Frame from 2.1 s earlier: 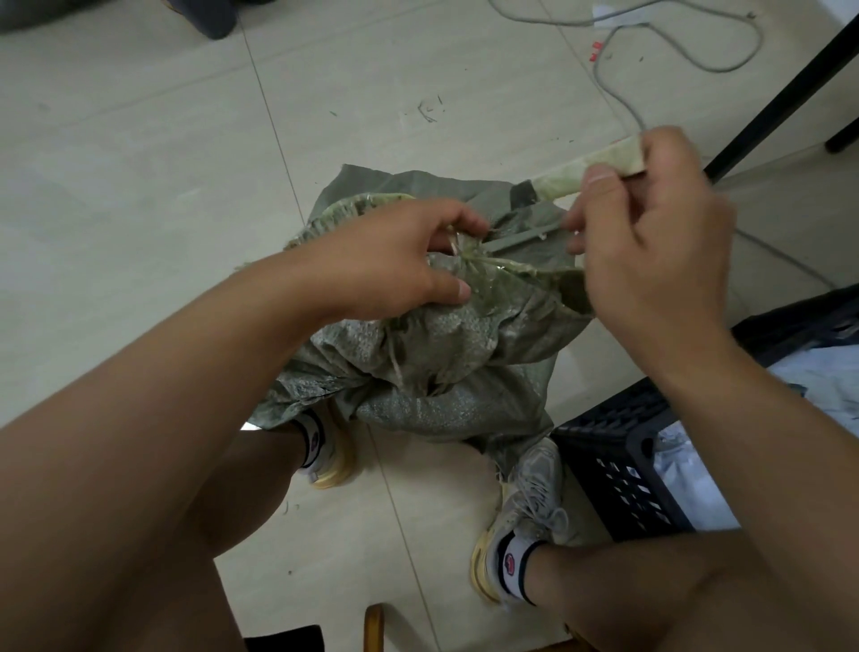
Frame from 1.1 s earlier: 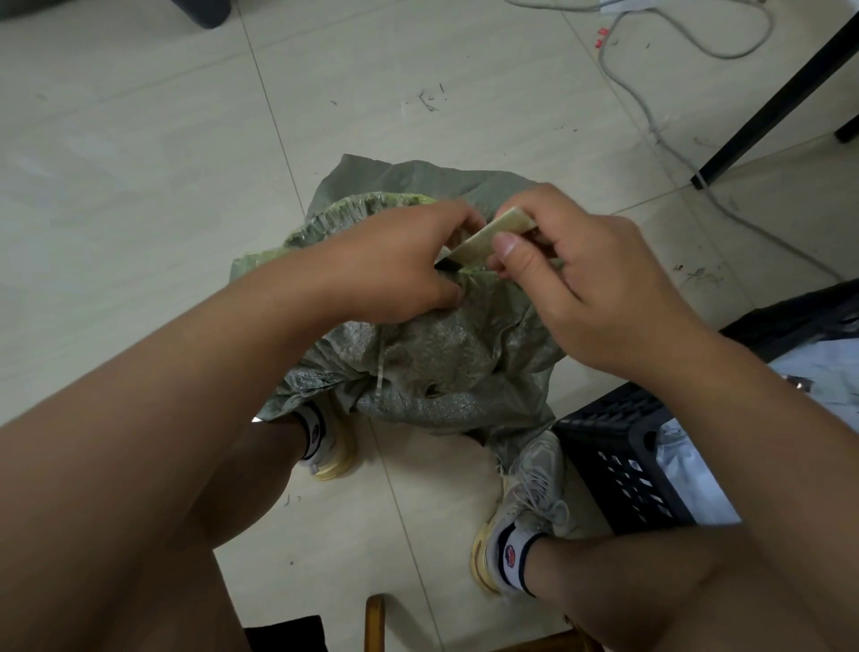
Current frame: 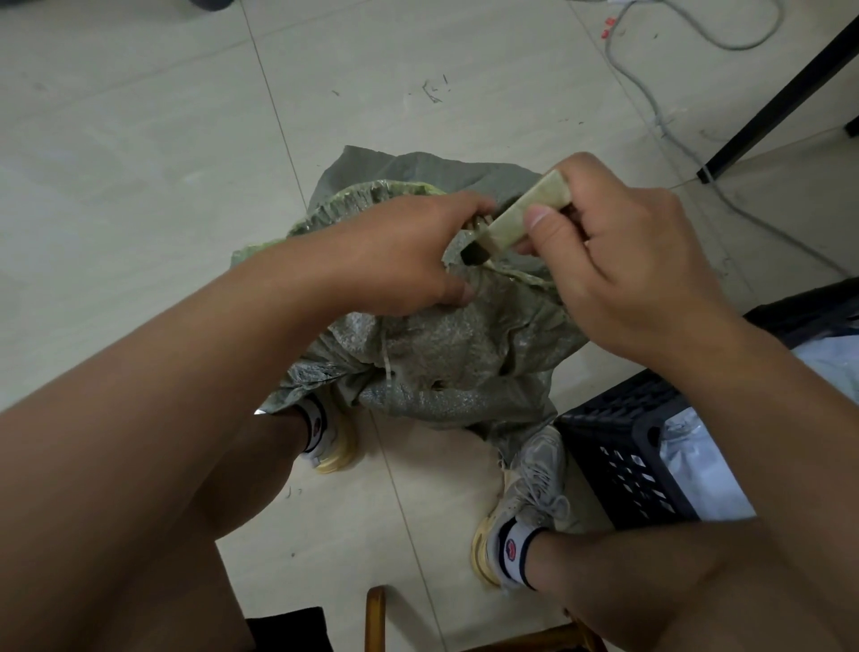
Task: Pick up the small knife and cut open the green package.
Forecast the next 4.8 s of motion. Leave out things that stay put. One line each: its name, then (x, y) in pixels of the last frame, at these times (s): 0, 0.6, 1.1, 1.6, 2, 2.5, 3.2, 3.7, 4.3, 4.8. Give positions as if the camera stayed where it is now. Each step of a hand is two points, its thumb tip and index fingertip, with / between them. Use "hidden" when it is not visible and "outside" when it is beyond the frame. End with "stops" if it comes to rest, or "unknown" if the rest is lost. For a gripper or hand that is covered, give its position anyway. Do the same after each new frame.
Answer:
small pale-handled knife: (517, 218) (514, 227) (513, 235) (530, 223) (522, 224) (537, 227) (491, 253) (487, 262) (497, 272) (571, 225)
left hand: (478, 290)/(498, 199) (470, 300)/(493, 193) (469, 295)/(488, 177) (464, 285)/(481, 167) (457, 287)/(477, 169) (452, 284)/(468, 160) (458, 283)/(473, 156) (459, 282)/(483, 155) (442, 280)/(472, 154) (429, 285)/(462, 168)
right hand: (536, 201)/(534, 218) (527, 212)/(536, 230) (520, 225)/(542, 243) (552, 202)/(570, 235) (548, 201)/(565, 236) (561, 204)/(588, 244) (495, 253)/(526, 266) (493, 258)/(528, 283) (502, 269)/(547, 288) (590, 201)/(612, 237)

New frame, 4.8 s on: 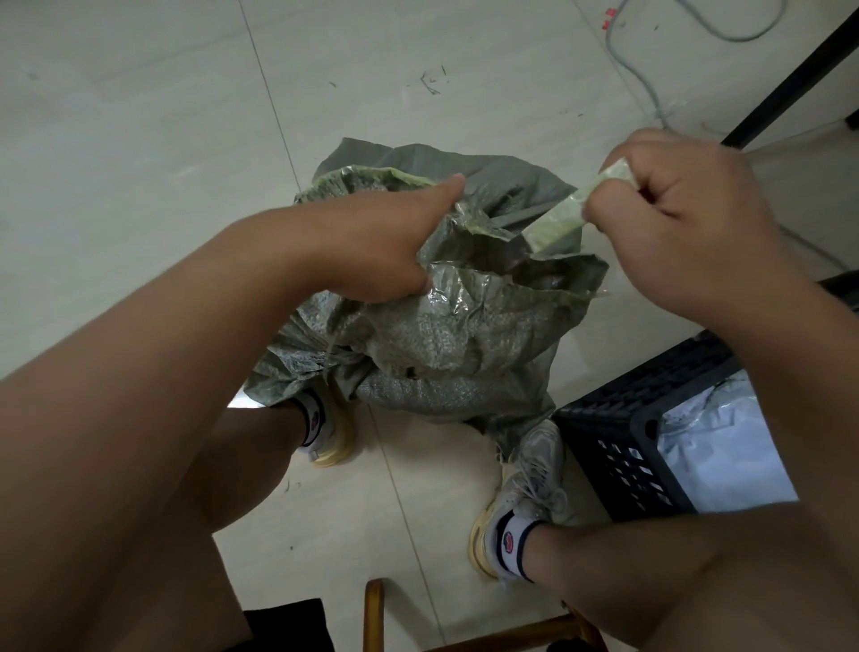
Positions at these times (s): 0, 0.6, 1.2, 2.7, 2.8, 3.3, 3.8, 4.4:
small pale-handled knife: (570, 215) (618, 161) (569, 233) (570, 203) (560, 174) (547, 161) (577, 139) (601, 142)
left hand: (426, 276)/(460, 158) (467, 239)/(451, 245) (445, 208)/(411, 242) (482, 295)/(457, 245) (481, 296)/(458, 247) (486, 277)/(444, 274) (491, 244)/(442, 264) (465, 186)/(430, 219)
right hand: (589, 190)/(612, 227) (667, 128)/(651, 178) (585, 201)/(621, 242) (582, 144)/(595, 153) (581, 170)/(597, 172) (560, 225)/(573, 207) (570, 162)/(570, 206) (506, 210)/(553, 187)

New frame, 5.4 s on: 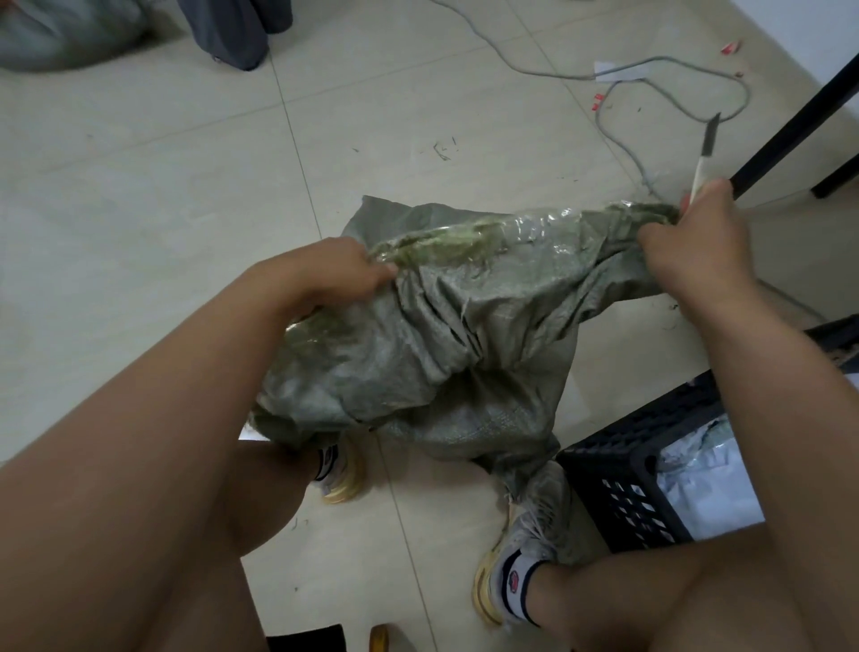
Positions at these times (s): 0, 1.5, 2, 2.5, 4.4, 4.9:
green woven sack: (443, 329) (474, 342) (458, 347) (463, 328) outside hidden
small pale-handled knife: (702, 168) (602, 195) (590, 173) (622, 181) outside hidden
left hand: (396, 268)/(368, 295) (533, 259)/(490, 214) (450, 254)/(478, 208) (516, 237)/(487, 164) unknown
right hand: (659, 221)/(680, 203) (532, 245)/(567, 227) (511, 233)/(554, 215) (556, 214)/(590, 204) outside unknown

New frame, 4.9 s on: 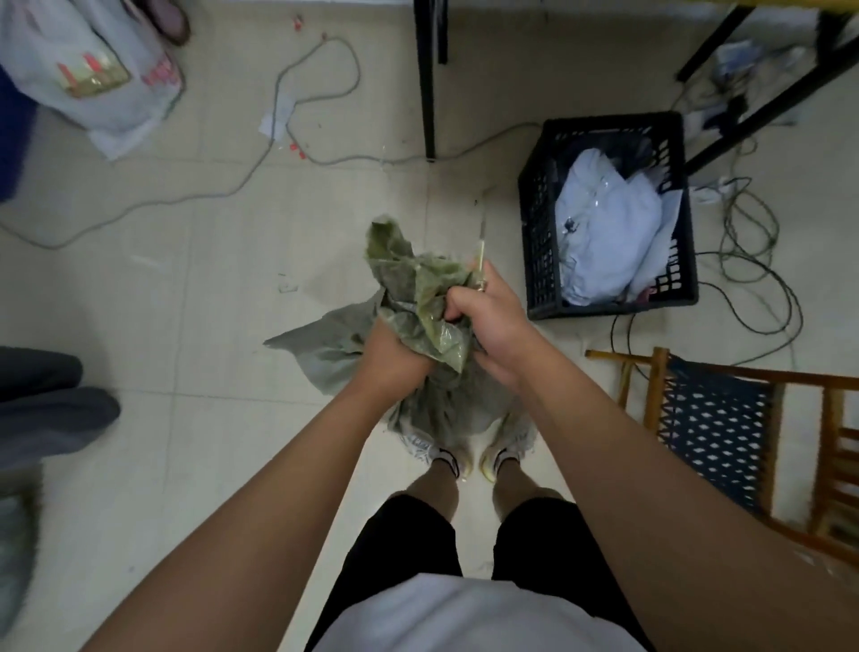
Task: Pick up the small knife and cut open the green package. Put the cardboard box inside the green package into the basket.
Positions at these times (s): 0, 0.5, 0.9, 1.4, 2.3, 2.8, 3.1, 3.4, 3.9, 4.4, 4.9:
green woven sack: (423, 329) (566, 388) (811, 340) outside (754, 212) (764, 240) (739, 291) (722, 296) (705, 304) (732, 306) (724, 288)
small pale-handled knife: (482, 253) (711, 297) outside outside outside outside outside outside outside outside outside
left hand: (457, 325)/(454, 317) (572, 255)/(583, 263) outside outside outside/(832, 25) outside outside/(779, 150) (775, 385)/(772, 233) (744, 318)/(706, 242) (709, 249)/(723, 237) (687, 210)/(692, 195)
right hand: (446, 315)/(442, 286) (627, 293)/(643, 291) (726, 372)/(782, 289) outside outside (843, 200)/outside (845, 236)/outside (790, 227)/(813, 212) (772, 196)/(777, 200) (794, 200)/(849, 213) outside

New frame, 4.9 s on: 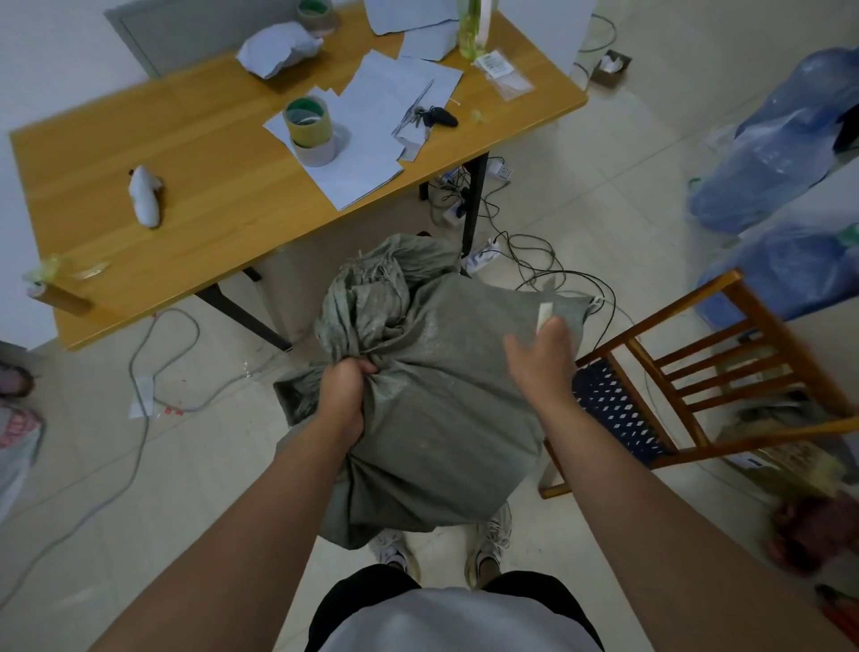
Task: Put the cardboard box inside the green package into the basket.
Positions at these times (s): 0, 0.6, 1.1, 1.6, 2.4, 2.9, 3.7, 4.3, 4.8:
green woven sack: (429, 397) (420, 370) (416, 380) (470, 344) (447, 303) (433, 289) (437, 304) (446, 311) (439, 282)
small pale-handled knife: (544, 313) (564, 322) (533, 349) (551, 348) (462, 276) (421, 254) (521, 352) (531, 359) (499, 311)
left hand: (374, 375)/(378, 359) (325, 362)/(333, 335) (349, 356)/(341, 363) (406, 330)/(394, 322) (431, 303)/(433, 305) (403, 300)/(405, 281) (406, 289)/(388, 253) (407, 263)/(399, 269) (400, 229)/(404, 231)
right hand: (510, 333)/(537, 323) (550, 348)/(554, 344) (517, 363)/(518, 361) (535, 357)/(539, 356) (454, 290)/(456, 280) (408, 266)/(410, 263) (487, 350)/(528, 365) (512, 365)/(527, 372) (487, 318)/(489, 315)

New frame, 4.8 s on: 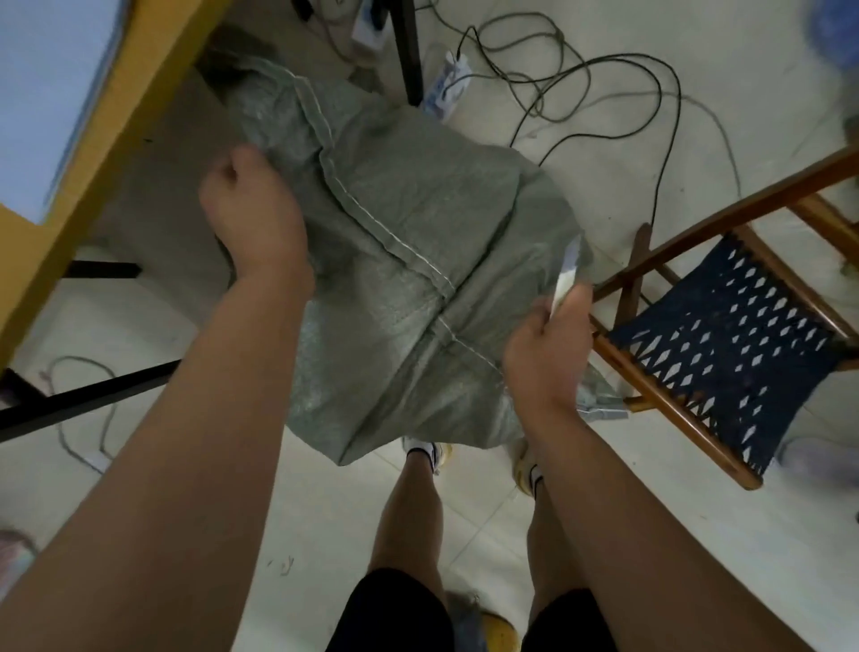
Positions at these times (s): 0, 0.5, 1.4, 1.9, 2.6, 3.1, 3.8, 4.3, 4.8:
green woven sack: (409, 269) (397, 292) (403, 291) (372, 271) (403, 280) (416, 305) (418, 313) (437, 293) (424, 286)
small pale-handled knife: (565, 280) (528, 249) (557, 301) (520, 279) (600, 312) (710, 312) (586, 268) (608, 249) (662, 259)
left hand: (254, 165)/(263, 176) (287, 233)/(258, 242) (280, 255)/(303, 266) (257, 240)/(295, 261) (287, 150)/(310, 154) (511, 186)/(587, 204) (477, 355)/(488, 382) (460, 338)/(465, 281) (522, 327)/(553, 293)
right hand: (540, 301)/(546, 298) (484, 268)/(512, 268) (516, 326)/(536, 323) (490, 313)/(501, 288) (549, 329)/(573, 324) (622, 329)/(626, 321) (485, 303)/(535, 290) (516, 286)/(553, 276) (622, 184)/(518, 268)

